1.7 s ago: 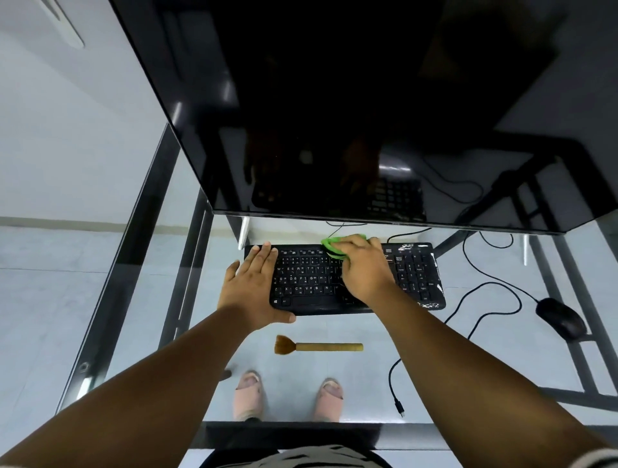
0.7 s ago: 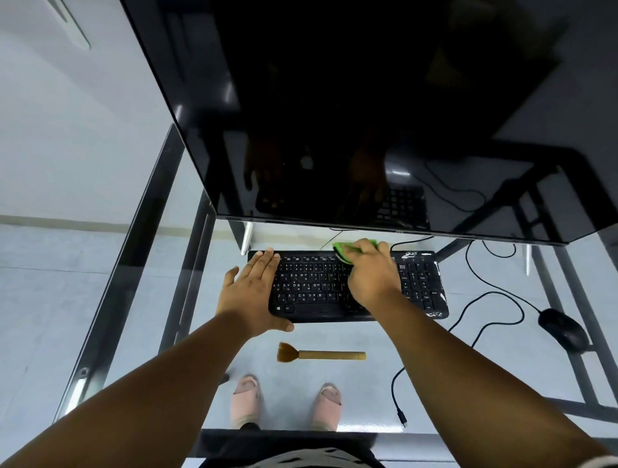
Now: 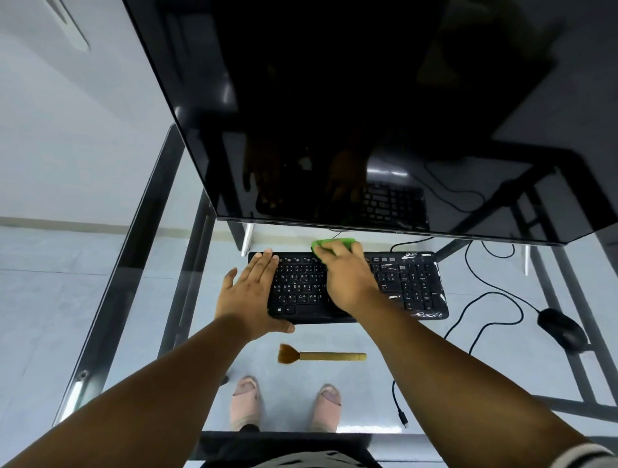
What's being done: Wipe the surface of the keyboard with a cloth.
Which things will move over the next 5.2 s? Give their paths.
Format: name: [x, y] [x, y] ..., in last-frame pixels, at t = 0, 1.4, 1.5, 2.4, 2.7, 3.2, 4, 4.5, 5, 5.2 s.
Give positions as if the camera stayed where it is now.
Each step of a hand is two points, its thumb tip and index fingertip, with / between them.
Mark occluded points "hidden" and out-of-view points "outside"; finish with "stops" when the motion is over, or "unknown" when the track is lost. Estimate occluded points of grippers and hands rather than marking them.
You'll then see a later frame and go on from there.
green cleaning cloth: [333, 244] [381, 256] [399, 259] [409, 285] [433, 286] [446, 309] [442, 276] [440, 268] [430, 253] [408, 250]
black keyboard: [338, 287] [349, 288] stops
left hand: [297, 321]/[272, 250] [346, 321]/[325, 258] [343, 317]/[324, 259] [354, 317]/[332, 266] [354, 317]/[333, 269] [356, 318]/[350, 272] [371, 315]/[358, 266] [375, 316]/[355, 260] stops
right hand: [340, 271]/[318, 239] [396, 280]/[375, 256] [415, 283]/[396, 258] [429, 312]/[400, 294] [451, 312]/[423, 297] [464, 335]/[439, 318] [460, 299]/[440, 276] [457, 290]/[439, 268] [448, 271]/[429, 249] [426, 268]/[400, 247]

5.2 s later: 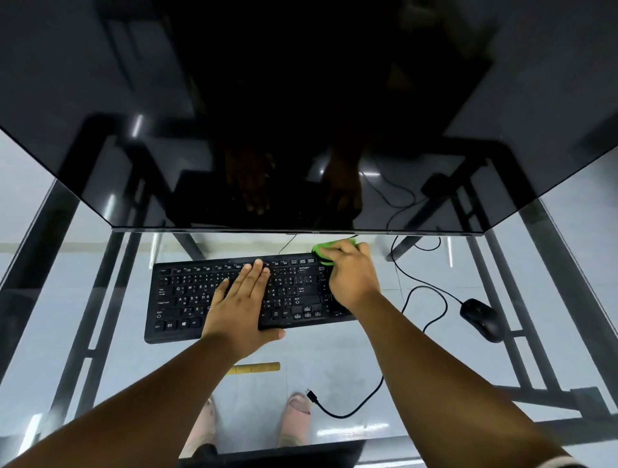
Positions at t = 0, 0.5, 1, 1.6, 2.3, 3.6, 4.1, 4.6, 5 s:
green cleaning cloth: [326, 250] [329, 254] [341, 254] [347, 254] [329, 254] [297, 269] [279, 308] [262, 293] [258, 279]
left hand: [288, 324]/[263, 262] [281, 325]/[258, 261] [278, 324]/[255, 261] [272, 324]/[247, 261] [260, 325]/[234, 264] [280, 284]/[266, 248] [263, 300]/[256, 299] [224, 281]/[219, 261] [186, 296]/[179, 262]
right hand: [344, 266]/[319, 247] [349, 273]/[323, 257] [356, 275]/[337, 254] [357, 279]/[344, 252] [347, 277]/[323, 250] [314, 272]/[313, 264] [290, 289]/[287, 284] [256, 314]/[255, 271] [256, 295]/[259, 258]

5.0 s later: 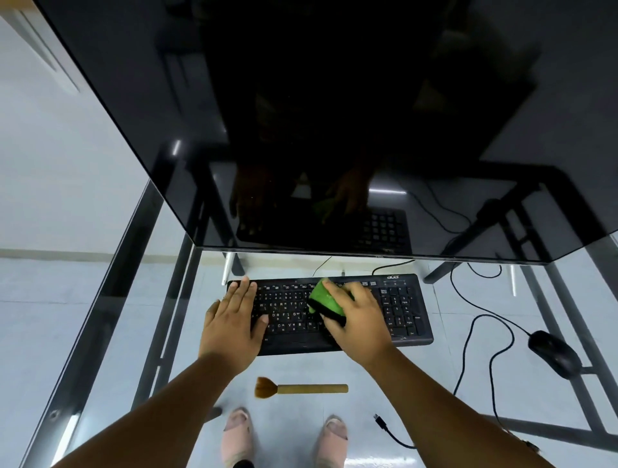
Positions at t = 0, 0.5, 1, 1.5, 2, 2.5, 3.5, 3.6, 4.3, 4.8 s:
green cleaning cloth: [326, 300] [310, 286] [292, 283] [348, 277] [391, 278] [395, 277] [336, 325] [311, 337] [273, 361] [278, 362]
left hand: [264, 314]/[252, 281] [277, 347]/[251, 280] [274, 352]/[251, 276] [276, 349]/[250, 275] [312, 346]/[277, 275] [329, 347]/[308, 276] [285, 358]/[253, 290] [273, 358]/[247, 293] [246, 352]/[234, 297] [232, 354]/[229, 300]
right hand: [325, 316]/[327, 280] [312, 299]/[313, 271] [295, 292]/[297, 269] [349, 288]/[353, 269] [391, 290]/[395, 271] [397, 291]/[395, 270] [350, 342]/[327, 326] [328, 349]/[302, 338] [294, 356]/[257, 360] [297, 355]/[262, 360]

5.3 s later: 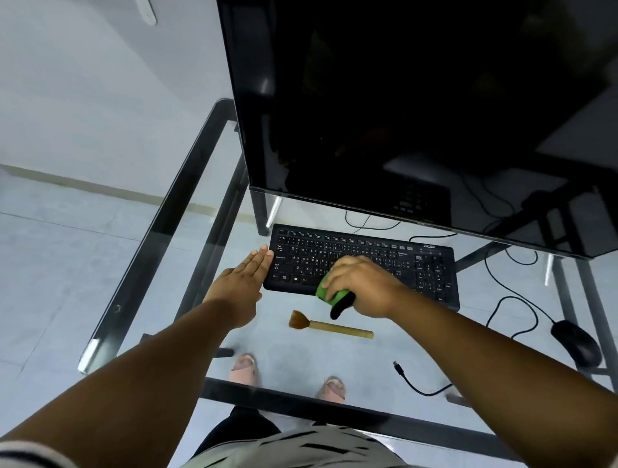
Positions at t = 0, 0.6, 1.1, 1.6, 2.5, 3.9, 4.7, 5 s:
green cleaning cloth: [336, 297] [389, 304] [427, 311] [462, 311] [414, 297] [371, 239] [315, 224] [336, 233]
left hand: [259, 286]/[268, 244] [264, 290]/[272, 245] [351, 284]/[342, 243] [352, 284]/[345, 234] [353, 287]/[344, 230] [301, 287]/[276, 221] [283, 289]/[267, 222] [272, 294]/[264, 232]
right hand: [356, 297]/[325, 297] [406, 311]/[376, 300] [434, 320]/[415, 311] [466, 325]/[452, 305] [414, 312]/[404, 293] [374, 253]/[373, 231] [321, 237]/[318, 216] [336, 238]/[339, 230]

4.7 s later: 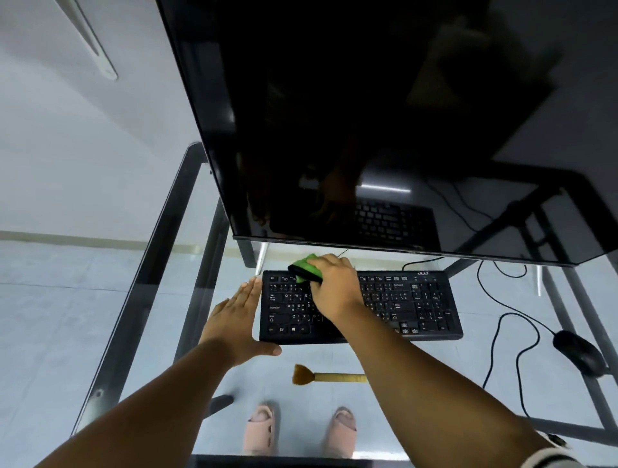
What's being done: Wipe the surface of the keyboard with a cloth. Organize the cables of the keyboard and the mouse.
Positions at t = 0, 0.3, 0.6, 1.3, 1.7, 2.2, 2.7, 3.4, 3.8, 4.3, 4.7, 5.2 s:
green cleaning cloth: [306, 268] [330, 276] [339, 297] [344, 299] [347, 300] [353, 295] [309, 369] [302, 389] [301, 379] stops
black keyboard: [359, 306] [361, 308] [361, 308] [361, 308] [361, 308] [361, 308] [361, 308] [361, 308] [361, 308] [360, 306] [359, 299] [358, 278]
wooden-handled brush: [336, 377] [336, 377] [336, 377] [336, 377] [336, 377] [336, 377] [339, 367] [351, 384] [352, 371] stops
left hand: [282, 343]/[256, 272] [271, 350]/[254, 282] [265, 306]/[265, 289] [311, 311]/[299, 318] [328, 317]/[319, 320] [341, 292]/[328, 280] [306, 327]/[306, 316] [309, 364]/[299, 343] [300, 343]/[278, 320] [304, 333]/[283, 304] [306, 323]/[290, 294] [305, 298]/[293, 272]
right hand: [314, 280]/[308, 258] [330, 281]/[332, 272] [357, 283]/[352, 278] [369, 292]/[376, 283] [371, 299]/[384, 287] [380, 325]/[383, 331] [345, 372]/[353, 373] [353, 383]/[361, 387] [381, 344]/[391, 343] [408, 355]/[431, 303] [414, 336]/[437, 295] [406, 312]/[432, 277]

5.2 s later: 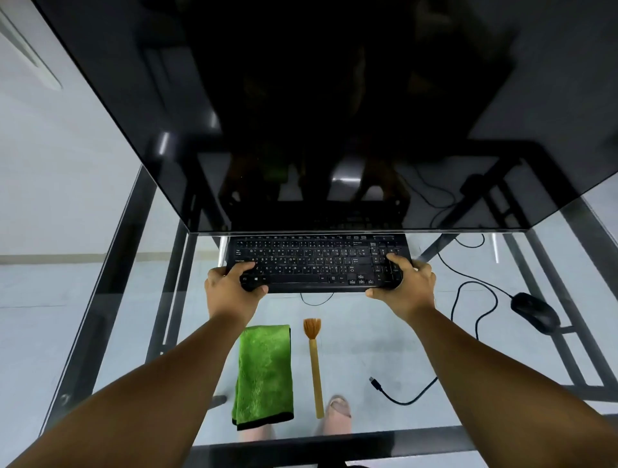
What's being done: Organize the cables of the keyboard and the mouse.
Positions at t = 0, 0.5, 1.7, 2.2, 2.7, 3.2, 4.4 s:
black wired mouse: [535, 313] [535, 313] [536, 308] [513, 272] [488, 251] stops
left hand: [265, 286]/[252, 262] [265, 284]/[254, 261] [431, 281]/[412, 251] [417, 273]/[399, 245] [401, 271]/[382, 244] [400, 273]/[382, 245] [382, 290]/[364, 262]
right hand: [366, 290]/[389, 254] [366, 287]/[389, 251] [524, 313]/[524, 286] [495, 277]/[513, 255] [467, 257]/[489, 247] [466, 262]/[485, 256] [451, 318]/[436, 313]

